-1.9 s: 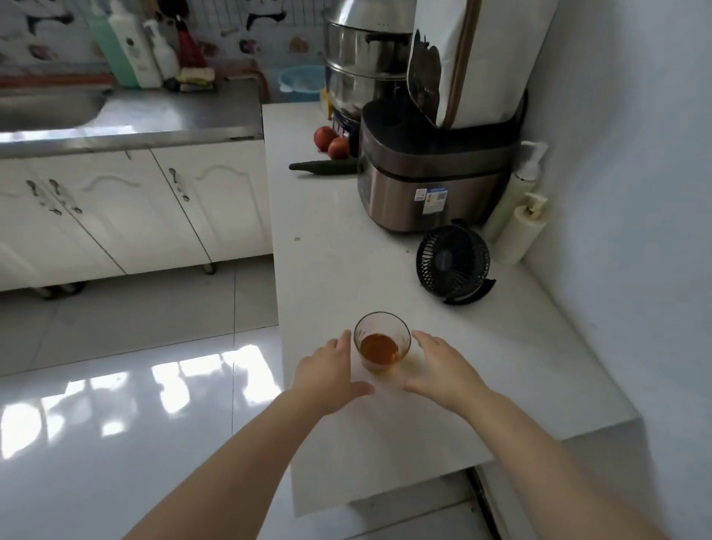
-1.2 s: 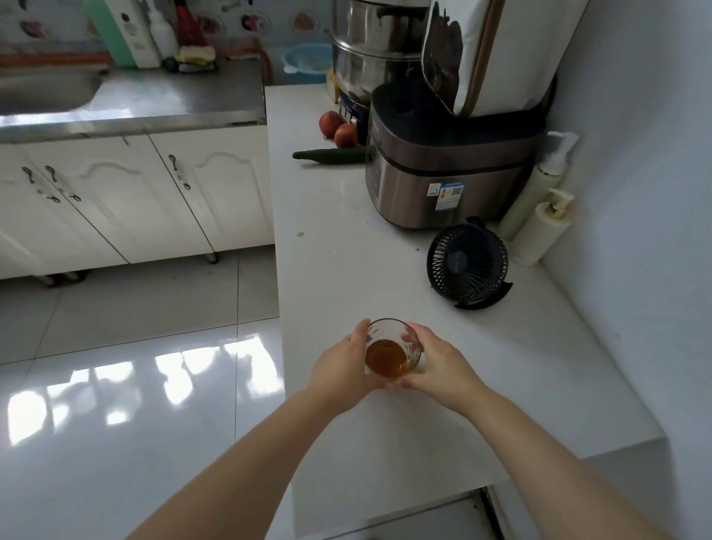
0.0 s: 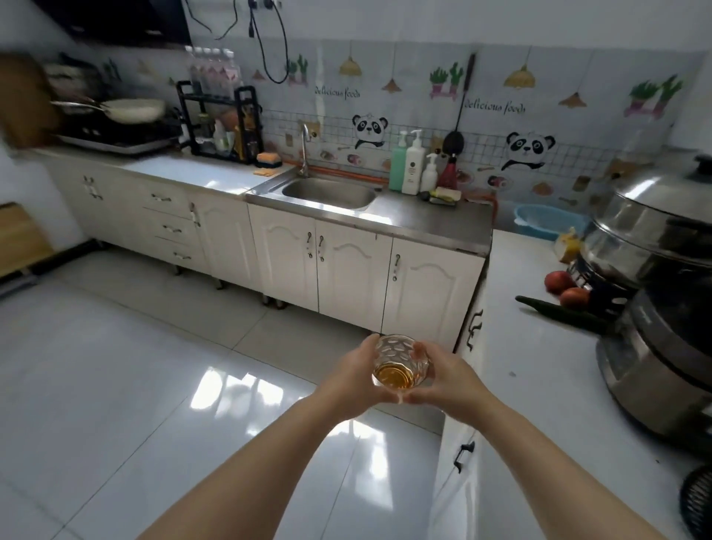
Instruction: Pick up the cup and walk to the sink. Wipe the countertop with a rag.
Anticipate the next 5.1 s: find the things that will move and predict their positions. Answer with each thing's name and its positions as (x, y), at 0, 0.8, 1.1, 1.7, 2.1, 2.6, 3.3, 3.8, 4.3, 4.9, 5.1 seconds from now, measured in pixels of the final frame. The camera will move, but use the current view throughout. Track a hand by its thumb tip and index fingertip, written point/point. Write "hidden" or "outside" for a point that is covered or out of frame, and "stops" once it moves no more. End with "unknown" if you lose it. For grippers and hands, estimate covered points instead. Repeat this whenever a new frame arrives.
clear glass cup of amber drink: (398, 364) (217, 237) (212, 197) (208, 162) (215, 149) (232, 148) (237, 159) stops
left hand: (404, 396)/(389, 337) (217, 254)/(211, 224) (215, 211)/(205, 187) (209, 172)/(204, 155) (213, 156)/(212, 142) (230, 154)/(229, 144) (235, 165)/(237, 158) (238, 166)/(240, 159) (235, 178)/(234, 172) stops
right hand: (399, 403)/(403, 349) (214, 255)/(224, 229) (211, 212)/(215, 192) (204, 172)/(213, 160) (211, 157)/(222, 148) (228, 154)/(239, 148) (230, 163)/(241, 158) (232, 165)/(245, 160) (258, 171)/(263, 165) (252, 175)/(259, 172) (252, 175)/(257, 170)

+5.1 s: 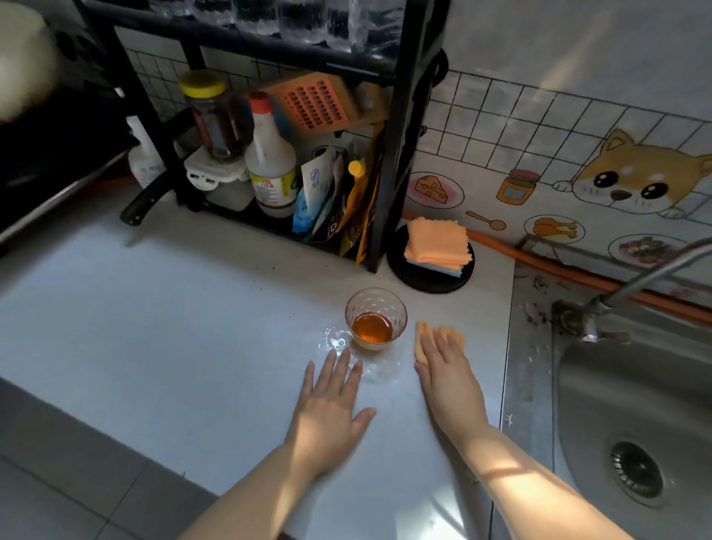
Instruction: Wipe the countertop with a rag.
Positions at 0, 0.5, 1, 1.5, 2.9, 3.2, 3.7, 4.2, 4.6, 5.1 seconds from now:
folded orange rag: (438, 343) (492, 393) outside hidden hidden hidden hidden hidden hidden hidden
left hand: (371, 400)/(357, 352) (414, 424)/(415, 374) outside unknown
right hand: (418, 358)/(424, 323) (478, 403)/(485, 368) outside unknown

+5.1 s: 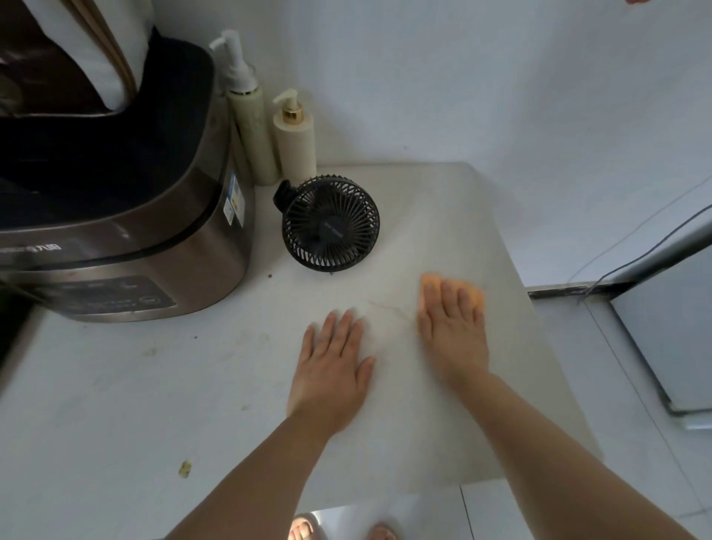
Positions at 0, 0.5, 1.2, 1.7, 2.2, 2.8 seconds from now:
folded orange rag: (451, 298) (457, 318) (448, 313) (426, 275) (403, 216) (402, 211)
left hand: (369, 352)/(359, 309) (363, 347)/(353, 308) (384, 326)/(378, 289) (391, 304)/(381, 267) stops
right hand: (420, 312)/(428, 281) (433, 337)/(435, 303) (424, 327)/(426, 292) (414, 295)/(411, 264) (392, 227)/(389, 206) (396, 235)/(395, 215)

